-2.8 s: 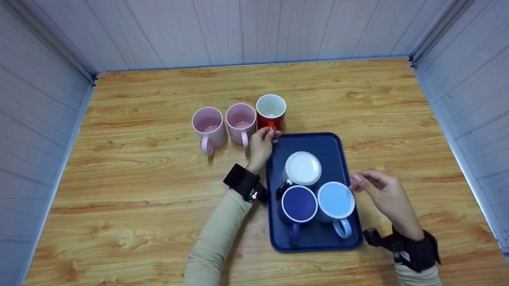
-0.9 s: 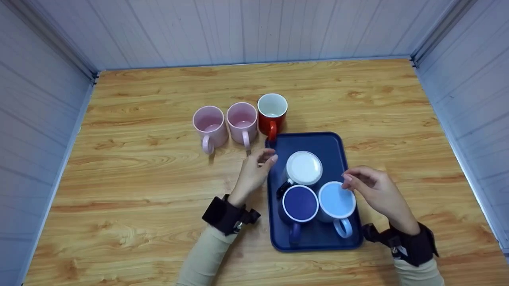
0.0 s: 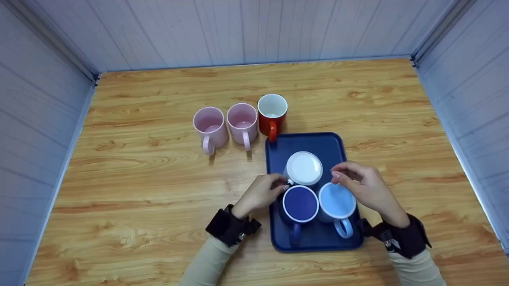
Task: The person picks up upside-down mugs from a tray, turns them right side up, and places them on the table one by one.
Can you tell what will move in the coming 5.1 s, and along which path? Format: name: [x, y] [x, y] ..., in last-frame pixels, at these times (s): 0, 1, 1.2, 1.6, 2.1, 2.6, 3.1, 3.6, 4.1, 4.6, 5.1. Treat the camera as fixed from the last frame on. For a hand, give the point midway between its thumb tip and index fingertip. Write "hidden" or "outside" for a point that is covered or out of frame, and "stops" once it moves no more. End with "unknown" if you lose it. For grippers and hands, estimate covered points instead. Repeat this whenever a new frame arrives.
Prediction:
white ribbed mug with black handle: [303, 171] [303, 169] [304, 167] [305, 164] [302, 156] [306, 145] [311, 145] [310, 147] [312, 150] [320, 148] [322, 145]
left hand: [286, 184] [284, 182] [286, 180] [288, 172] [286, 165] [288, 160] [289, 161] [290, 163] [293, 166] [301, 170] [304, 170]
right hand: [330, 173] [324, 174] [325, 174] [327, 176] [327, 177] [311, 186] [302, 178] [303, 176] [307, 179] [317, 179] [324, 177]

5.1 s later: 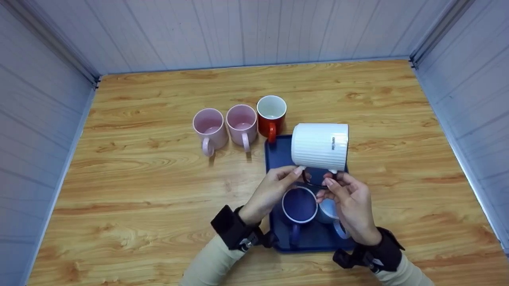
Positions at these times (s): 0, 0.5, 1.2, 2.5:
white ribbed mug with black handle: [321, 146] [329, 138] [333, 125] [317, 116]
left hand: [303, 171] [277, 160] [252, 161] [250, 165]
right hand: [322, 177] [334, 168] [341, 149] [328, 124]

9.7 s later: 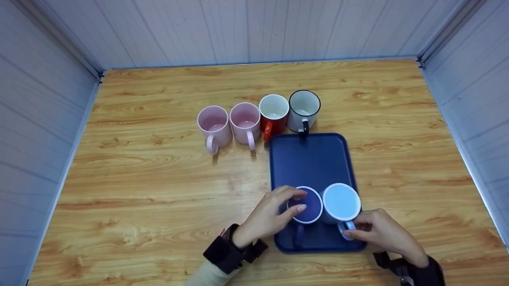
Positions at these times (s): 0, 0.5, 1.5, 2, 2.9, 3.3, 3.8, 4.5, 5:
light blue mug: [340, 204] [340, 204] [340, 201] [343, 199] [352, 171] [338, 164] [329, 157] [311, 156] [306, 156]
left hand: [304, 200] [302, 200] [288, 192] [285, 192] [287, 191] [291, 193] [296, 187] stops
right hand: [345, 233] [343, 231] [352, 221] [359, 216] [368, 196] [352, 189] [333, 187] [313, 185] [308, 184]

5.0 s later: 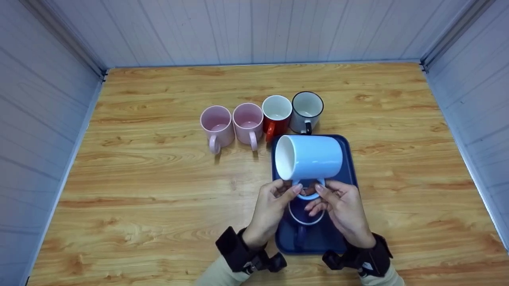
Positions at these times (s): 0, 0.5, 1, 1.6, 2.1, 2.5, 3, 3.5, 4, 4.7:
light blue mug: [309, 157] [310, 157] [310, 156] [297, 144] [299, 132] [317, 123] [330, 120] [334, 118] [339, 119] [339, 118]
left hand: [299, 184] [299, 187] [299, 186] [294, 174] [295, 158] [311, 146] [327, 135] [334, 130] stops
right hand: [311, 186] [309, 187] [306, 188] [332, 184] [346, 183] [352, 181] [356, 182] [358, 183] [359, 181] [350, 186]

